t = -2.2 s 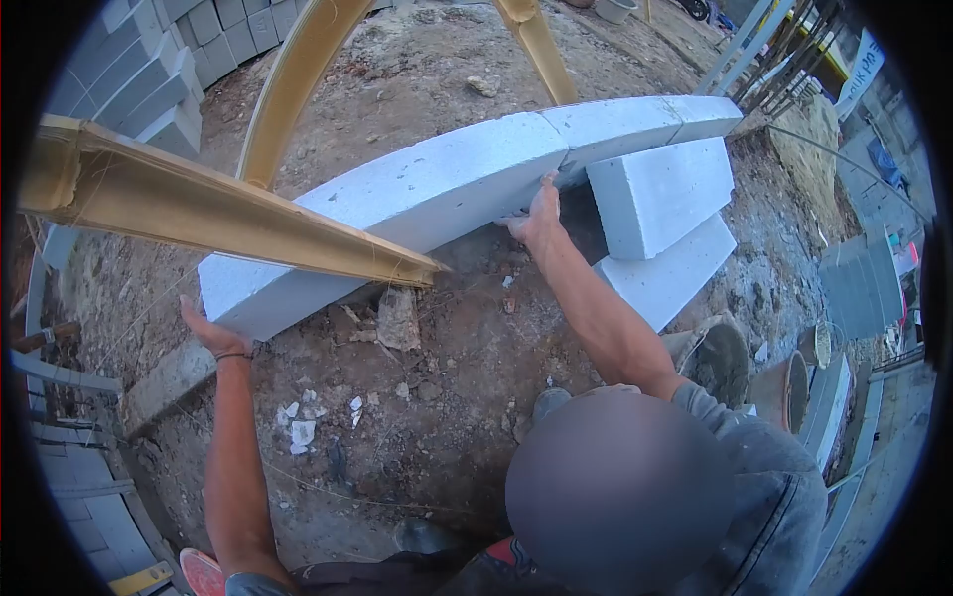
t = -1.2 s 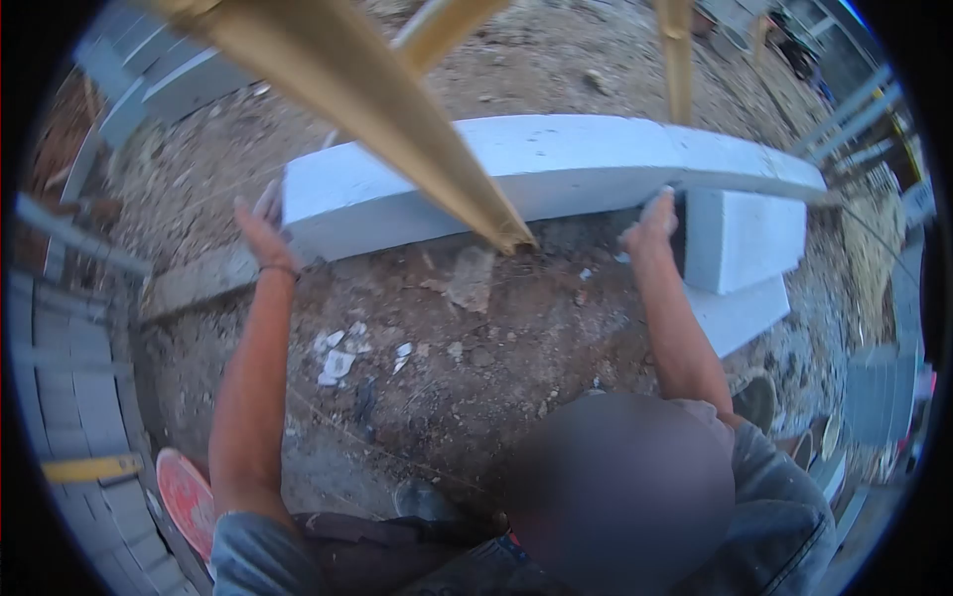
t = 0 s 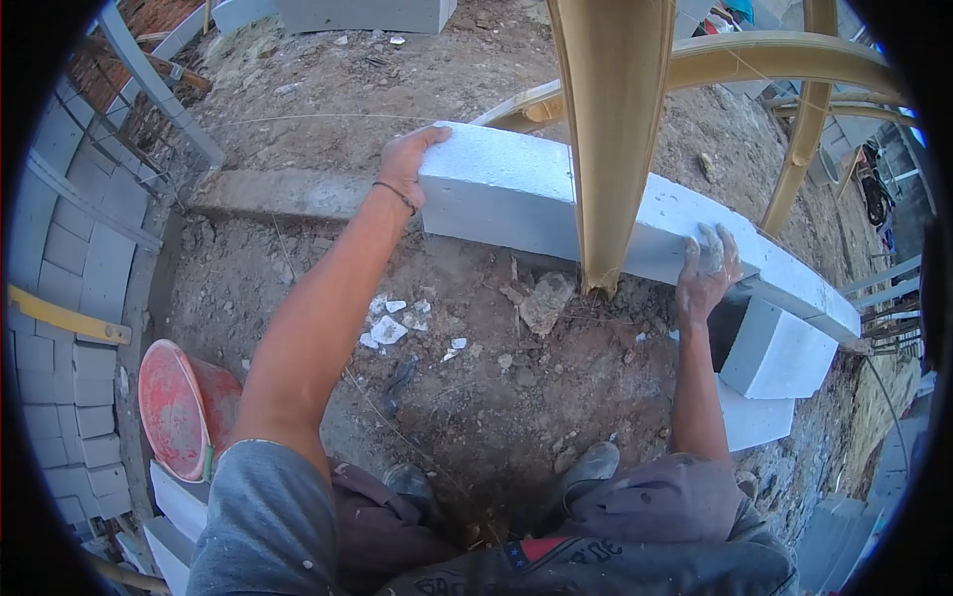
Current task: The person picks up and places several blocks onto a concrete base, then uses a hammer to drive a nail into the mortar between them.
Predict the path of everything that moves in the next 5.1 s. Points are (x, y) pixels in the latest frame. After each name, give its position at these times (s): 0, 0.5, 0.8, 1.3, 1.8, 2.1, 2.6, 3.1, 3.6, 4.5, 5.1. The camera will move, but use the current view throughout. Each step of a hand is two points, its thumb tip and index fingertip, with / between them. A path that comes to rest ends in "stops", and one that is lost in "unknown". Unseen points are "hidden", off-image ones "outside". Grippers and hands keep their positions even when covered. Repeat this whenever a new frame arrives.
long white concrete block: (563, 201) (563, 203) (554, 197) (541, 205) (556, 203) (566, 203) (603, 210) (617, 214) (617, 210) (618, 210) (625, 217)
left hand: (447, 130)/(451, 132) (446, 128)/(450, 134) (448, 128)/(450, 132) (449, 127)/(450, 134) (452, 247)/(478, 262) (479, 257)/(528, 248) (487, 244)/(537, 241) (506, 238)/(533, 239) (503, 234)/(523, 230) (498, 233)/(515, 231) (477, 243)/(521, 232)
right hand: (689, 242)/(702, 228) (688, 240)/(701, 228) (687, 238)/(702, 224) (646, 234)/(657, 207) (652, 232)/(661, 204) (649, 234)/(660, 206) stops

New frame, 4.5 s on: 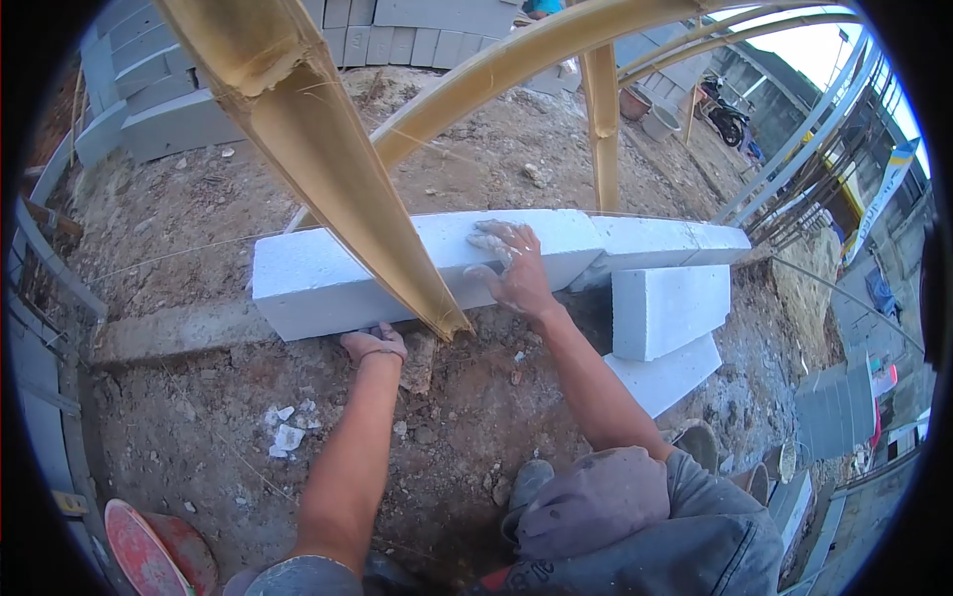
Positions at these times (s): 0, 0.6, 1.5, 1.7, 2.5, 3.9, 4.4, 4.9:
long white concrete block: (438, 256) (446, 260) (374, 274) (374, 275) (384, 264) (291, 305) (62, 384) hidden
left hand: (346, 317)/(360, 309) (331, 332)/(367, 308) (381, 323)/(388, 327) (405, 330)/(401, 324) (364, 306)/(387, 304) (277, 336)/(306, 325) (62, 427)/(71, 385) unknown
right hand: (470, 273)/(473, 241) (471, 271)/(474, 241) (471, 270)/(471, 240) (471, 270)/(472, 239) (491, 278)/(480, 210) (296, 325)/(287, 257) (80, 420)/(67, 339) (121, 488)/(113, 395)

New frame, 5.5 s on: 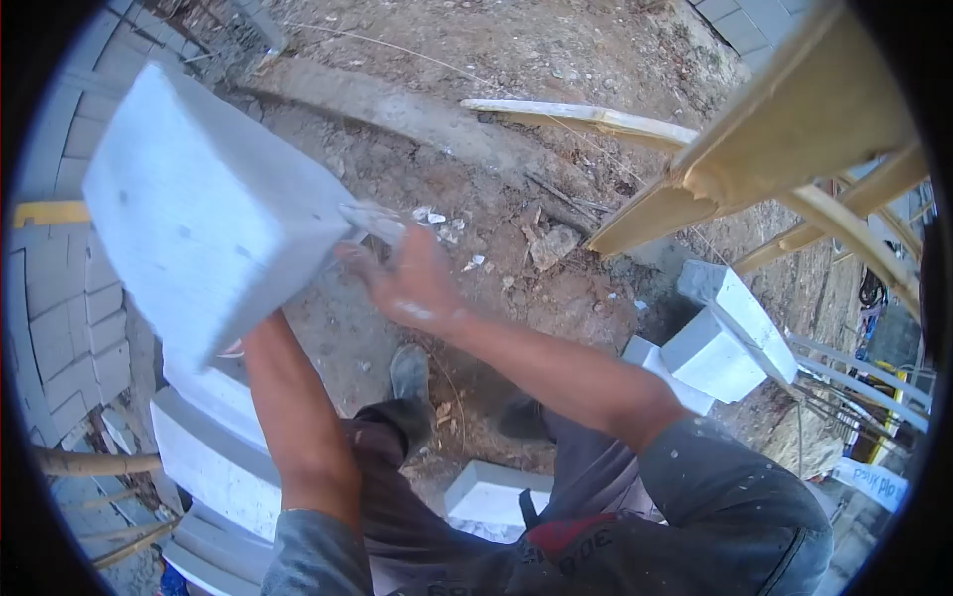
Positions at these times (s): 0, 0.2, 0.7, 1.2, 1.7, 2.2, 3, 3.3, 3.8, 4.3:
long white concrete block: (216, 209) (279, 300) (374, 375) (355, 385) (346, 370) (348, 366) (344, 365) (323, 360) (344, 387) (373, 362)
left hand: (239, 206)/(260, 194) (252, 254)/(275, 243) (266, 360)/(283, 348) (228, 454)/(247, 405) (337, 518)/(291, 451) (337, 501)/(292, 433) (344, 508)/(291, 436) (304, 505)/(243, 432) (339, 500)/(299, 456) (365, 478)/(332, 445)
right hand: (336, 256)/(349, 210) (391, 249)/(354, 253) (437, 410)/(400, 410) (428, 433)/(399, 426) (411, 433)/(379, 429) (418, 431)/(385, 432) (408, 430)/(358, 430) (374, 449)/(351, 449) (226, 361)/(231, 361) (258, 270)/(261, 262)

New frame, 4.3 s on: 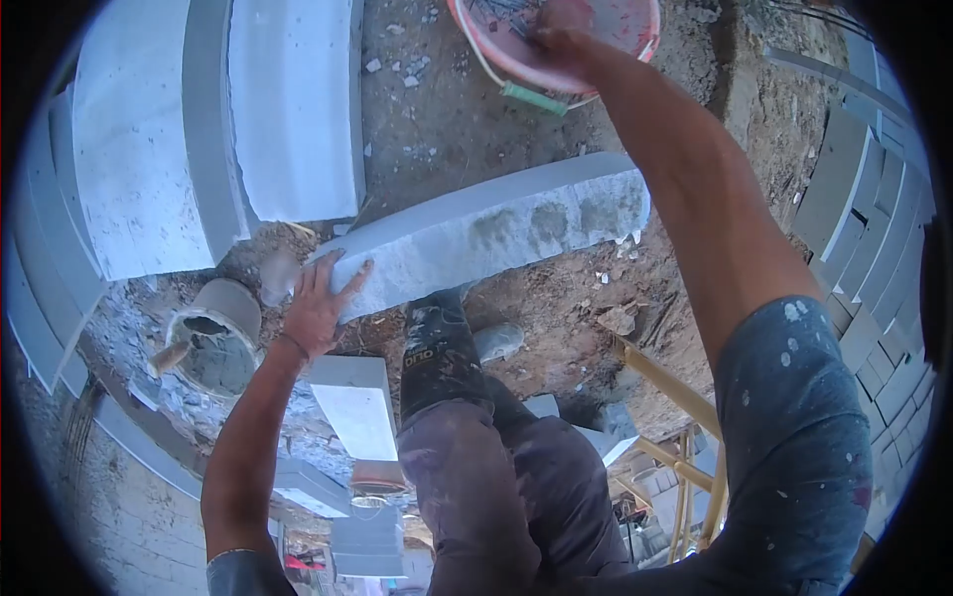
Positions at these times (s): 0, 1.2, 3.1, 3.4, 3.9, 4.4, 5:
long white concrete block: (484, 235) hidden (630, 225) stops
metal claw hammer: hidden hidden hidden hidden hidden (474, 567) (629, 482)

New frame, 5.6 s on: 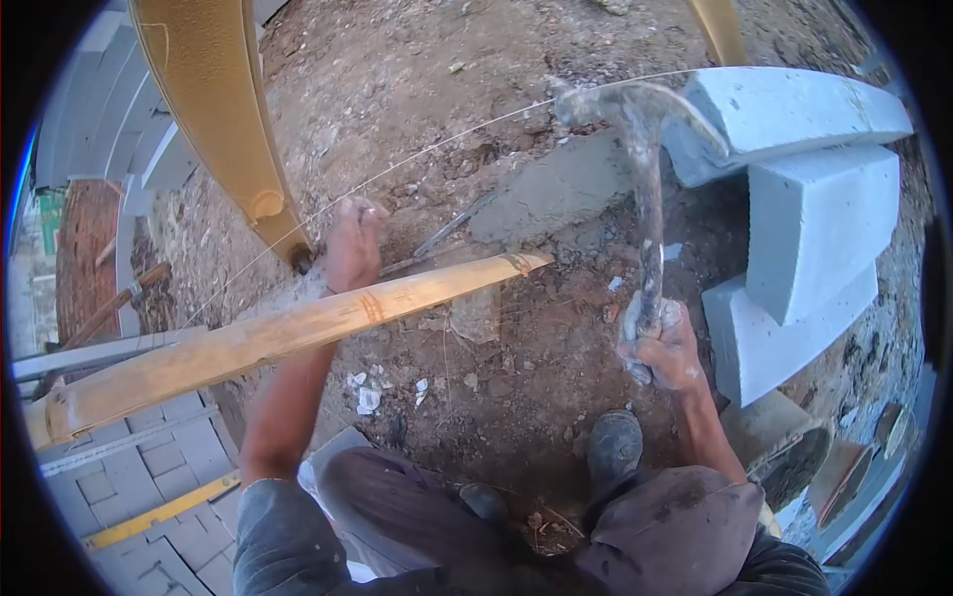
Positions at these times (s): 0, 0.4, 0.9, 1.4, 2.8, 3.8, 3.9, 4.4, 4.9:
metal claw hammer: (646, 186) (612, 191) (606, 197) (595, 224) (508, 255) (491, 235) (492, 244) (478, 225) (493, 222)
left hand: (371, 208)/(377, 213) (438, 244)/(429, 243) (422, 234)/(415, 230) (430, 241)/(427, 233) (446, 234)/(440, 231) (449, 234)/(442, 233) (448, 233)/(441, 232) (448, 233)/(440, 233) (445, 230)/(441, 224)
right hand: (622, 349)/(633, 342) (613, 339)/(623, 332) (611, 333)/(628, 328) (602, 350)/(616, 343) (556, 314)/(568, 294) (526, 308)/(542, 293) (536, 296)/(554, 288) (528, 299)/(547, 286) (532, 303)/(546, 294)

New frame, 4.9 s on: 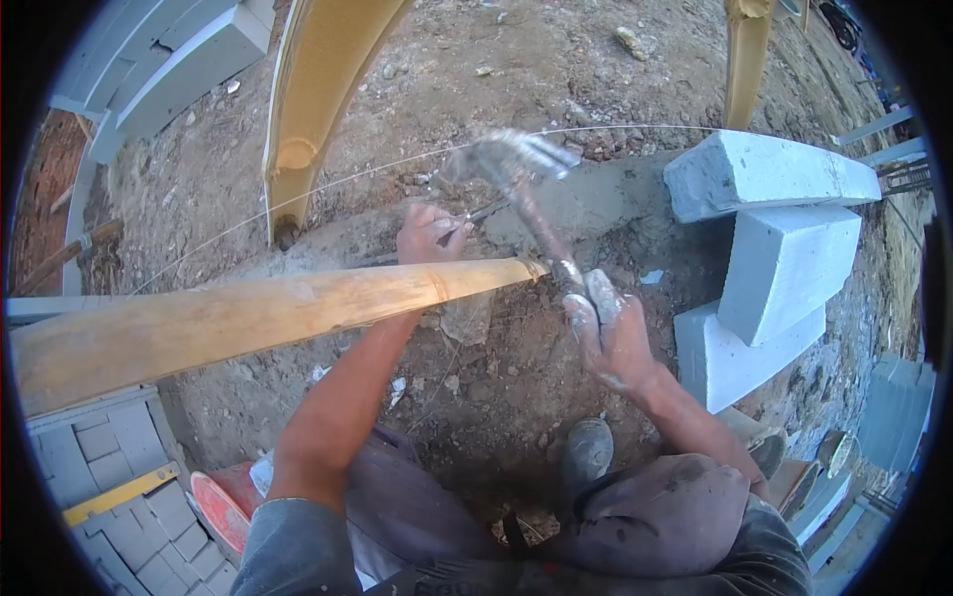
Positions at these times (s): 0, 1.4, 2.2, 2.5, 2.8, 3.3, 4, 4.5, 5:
metal claw hammer: (541, 223) (526, 247) (518, 228) (516, 236) (521, 238) (519, 246) (539, 227) (514, 240) (517, 245)
left hand: (463, 226)/(462, 218) (453, 234)/(452, 226) (452, 236)/(450, 228) (451, 238)/(449, 231) (452, 237)/(448, 229) (435, 242)/(433, 231) (431, 240)/(425, 241) (427, 234)/(420, 234) (430, 238)/(419, 236)
right hand: (571, 303)/(579, 296) (567, 314)/(575, 312) (557, 300)/(566, 294) (558, 304)/(568, 301) (560, 301)/(567, 293) (568, 293)/(571, 284) (574, 285)/(578, 275) (561, 283)/(568, 268) (573, 278)/(580, 261)

